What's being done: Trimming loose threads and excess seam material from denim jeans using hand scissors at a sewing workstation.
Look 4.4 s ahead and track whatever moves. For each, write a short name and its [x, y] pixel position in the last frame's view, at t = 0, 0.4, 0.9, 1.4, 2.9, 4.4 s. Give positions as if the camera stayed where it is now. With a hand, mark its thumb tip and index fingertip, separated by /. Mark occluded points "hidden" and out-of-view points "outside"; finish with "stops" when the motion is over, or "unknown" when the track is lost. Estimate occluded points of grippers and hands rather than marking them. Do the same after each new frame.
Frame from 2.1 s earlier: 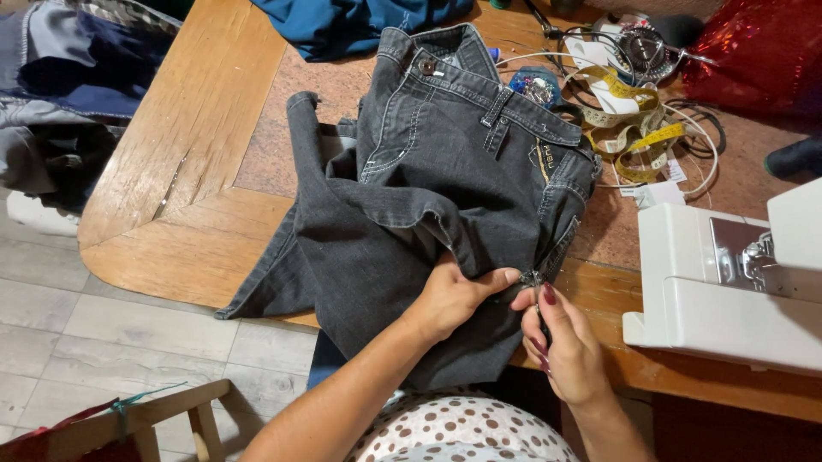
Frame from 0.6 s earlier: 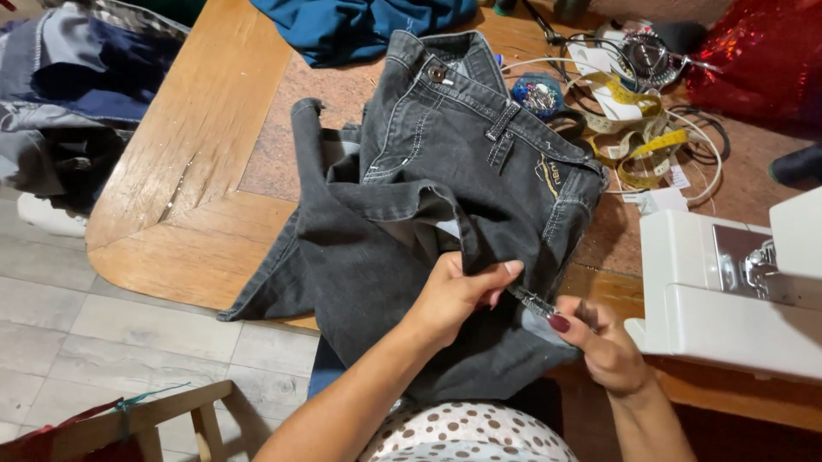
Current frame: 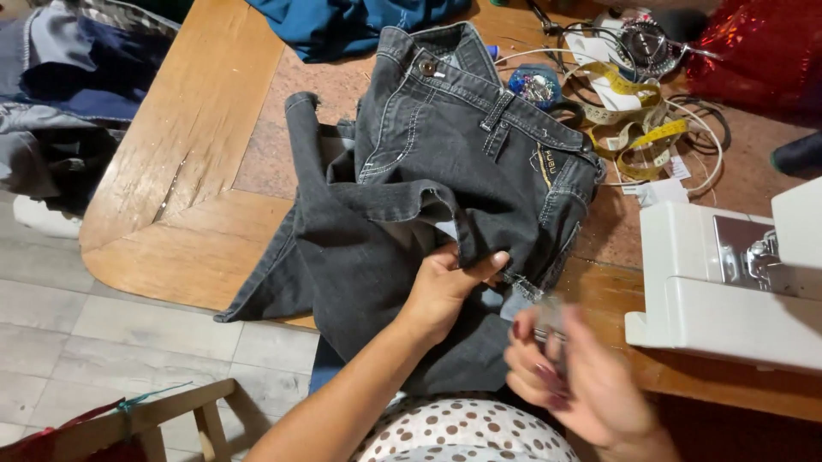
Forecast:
small metal thread snips: [552, 336] [532, 323] [531, 323] [532, 324] [559, 298] [582, 307]
left hand: [503, 261]/[491, 265] [484, 237]/[491, 259] [489, 241]/[490, 254] [513, 273]/[506, 271] [502, 260]/[501, 262] [506, 248]/[506, 259]
right hand: [566, 306]/[519, 343] [540, 293]/[517, 319] [537, 291]/[515, 319] [542, 292]/[514, 315] [528, 289]/[543, 303] [550, 303]/[556, 302]

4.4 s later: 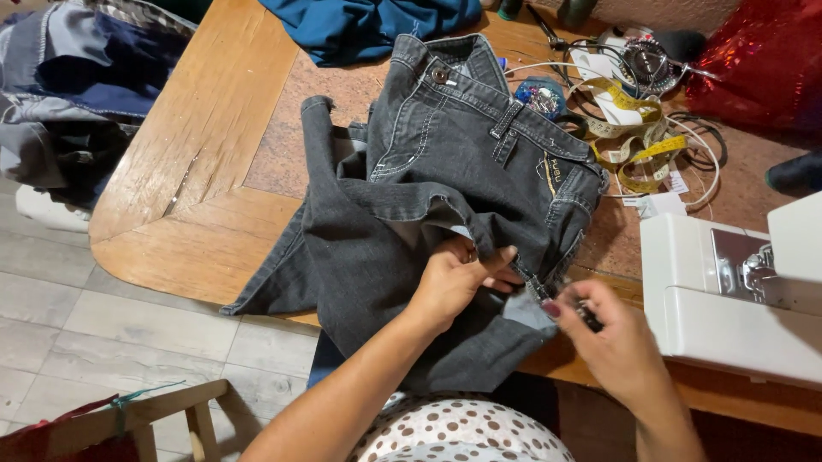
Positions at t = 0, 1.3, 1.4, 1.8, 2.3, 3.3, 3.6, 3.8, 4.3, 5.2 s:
small metal thread snips: [584, 313] [547, 334] [547, 331] [546, 329] [544, 334] [543, 331] [543, 330] [542, 330] [545, 334] [545, 324]
right hand: [553, 308]/[558, 308] [544, 296]/[525, 319] [545, 295]/[526, 318] [543, 294]/[525, 316] [543, 297]/[523, 317] [543, 293]/[524, 315] [541, 292]/[524, 315] [540, 291]/[526, 316] [544, 295]/[529, 324] [545, 284]/[529, 309]

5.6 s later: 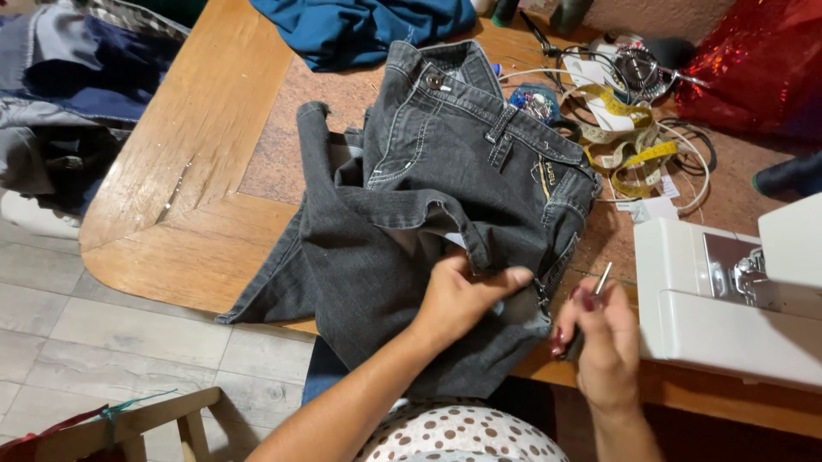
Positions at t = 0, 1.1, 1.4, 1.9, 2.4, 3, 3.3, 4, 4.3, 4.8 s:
small metal thread snips: [586, 316] [578, 322] [606, 357] [545, 339] [544, 339] [543, 335] [543, 333] [563, 316] [577, 327] [585, 336]
left hand: [526, 275]/[519, 272] [521, 276]/[513, 286] [523, 276]/[520, 286] [524, 276]/[519, 288] [523, 276]/[518, 291] [524, 276]/[520, 288] [524, 274]/[519, 287] [531, 271]/[526, 281] [527, 267]/[514, 294] [529, 276]/[530, 281]
right hand: [585, 297]/[580, 293] [547, 318]/[561, 320] [627, 324]/[569, 336] [555, 300]/[521, 334] [553, 302]/[523, 333] [549, 294]/[528, 328] [546, 292]/[527, 327] [533, 314]/[550, 328] [548, 321]/[567, 335] [557, 328]/[576, 342]

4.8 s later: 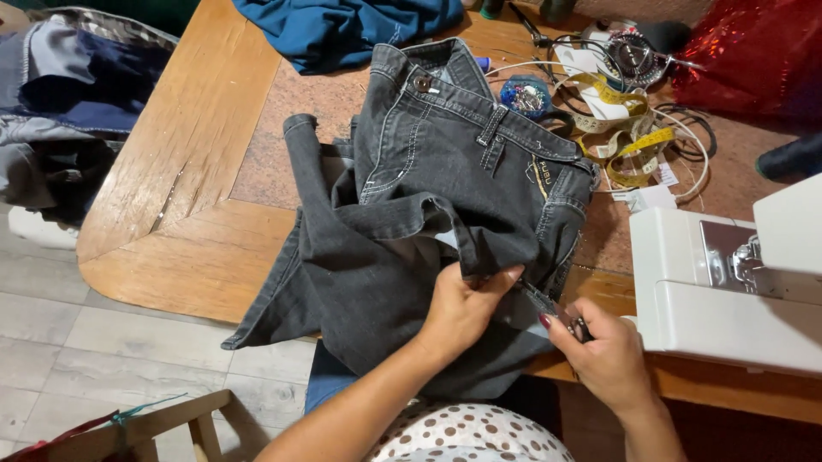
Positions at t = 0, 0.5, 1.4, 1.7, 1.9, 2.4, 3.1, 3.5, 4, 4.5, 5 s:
small metal thread snips: [579, 330] [557, 336] [545, 329] [544, 328] [543, 329] [541, 328] [581, 309] [578, 326] [580, 322] [560, 346] [562, 346]
left hand: [517, 272]/[519, 277] [518, 273]/[518, 288] [517, 273]/[515, 290] [517, 272]/[515, 290] [516, 272]/[516, 288] [515, 272]/[516, 289] [529, 277]/[527, 278] [518, 269]/[500, 292] [524, 279]/[517, 291] stops
right hand: [550, 323]/[571, 337] [561, 300]/[536, 334] [541, 292]/[533, 330] [540, 291]/[534, 328] [542, 290]/[531, 324] [540, 290]/[529, 325] [549, 296]/[556, 284] [547, 317]/[566, 337] [552, 318]/[563, 324] [550, 313]/[549, 346] [554, 312]/[554, 344]

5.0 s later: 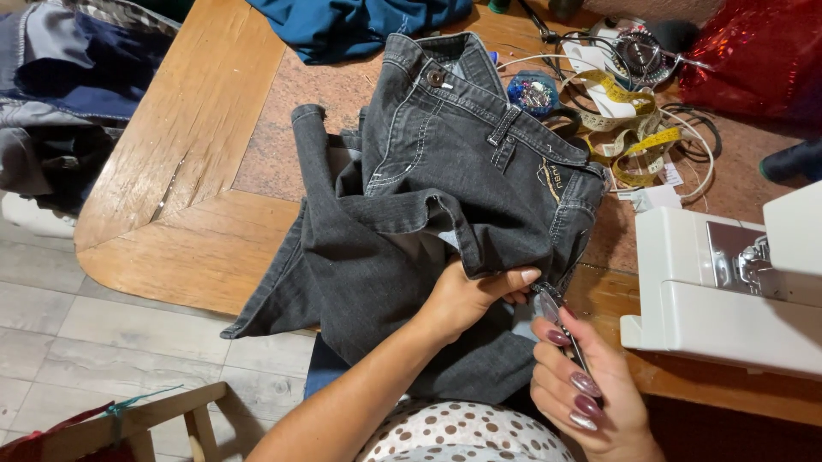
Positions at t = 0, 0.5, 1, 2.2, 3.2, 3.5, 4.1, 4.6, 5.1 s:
small metal thread snips: [569, 344] [566, 340] [562, 341] [559, 337] [551, 324] [555, 322] [565, 308] [590, 331] [589, 315]
left hand: [535, 275]/[525, 287] [534, 276]/[525, 288] [534, 277]/[525, 288] [528, 270]/[522, 285] [528, 272]/[522, 286] [529, 272]/[521, 287] [555, 266]/[517, 300] [493, 272]/[509, 249] [513, 269]/[504, 272]
right hand: [561, 309]/[562, 341] [559, 308]/[559, 338] [555, 306]/[555, 334] [557, 307]/[546, 340] [553, 293]/[539, 320] [555, 291]/[546, 319] [537, 306]/[550, 322] [541, 320]/[567, 361] [561, 303]/[558, 297]

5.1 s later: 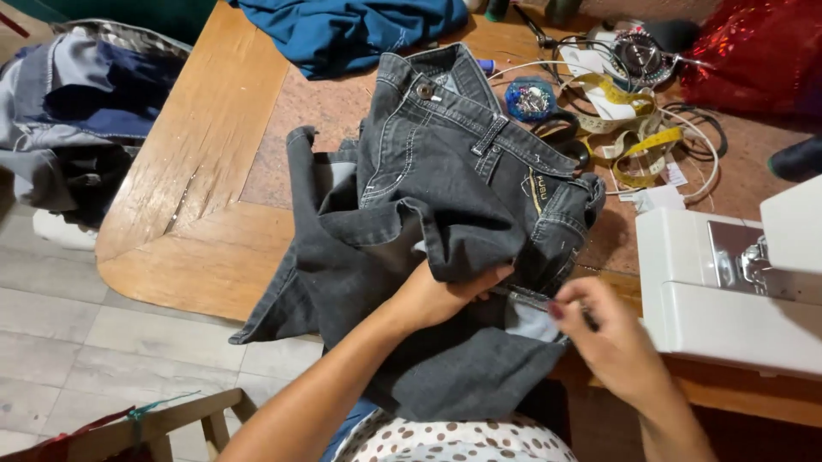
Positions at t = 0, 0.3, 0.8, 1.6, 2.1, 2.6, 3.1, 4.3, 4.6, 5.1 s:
small metal thread snips: [588, 317] [544, 353] [534, 344] [528, 336] [530, 332] [592, 316] [589, 337] [535, 342] [534, 340] [539, 333]
left hand: [507, 272]/[500, 275] [514, 271]/[506, 288] [517, 272]/[501, 293] [517, 277]/[501, 297] [518, 279]/[506, 298] [525, 281]/[507, 291] [516, 284]/[507, 303] stops
right hand: [560, 306]/[558, 300] [555, 328]/[517, 356] [539, 312]/[519, 349] [534, 305]/[517, 339] [531, 304]/[520, 336] [555, 311]/[563, 300] [553, 326]/[562, 348] [548, 319]/[513, 335] [544, 314]/[514, 335] [542, 306]/[531, 337]

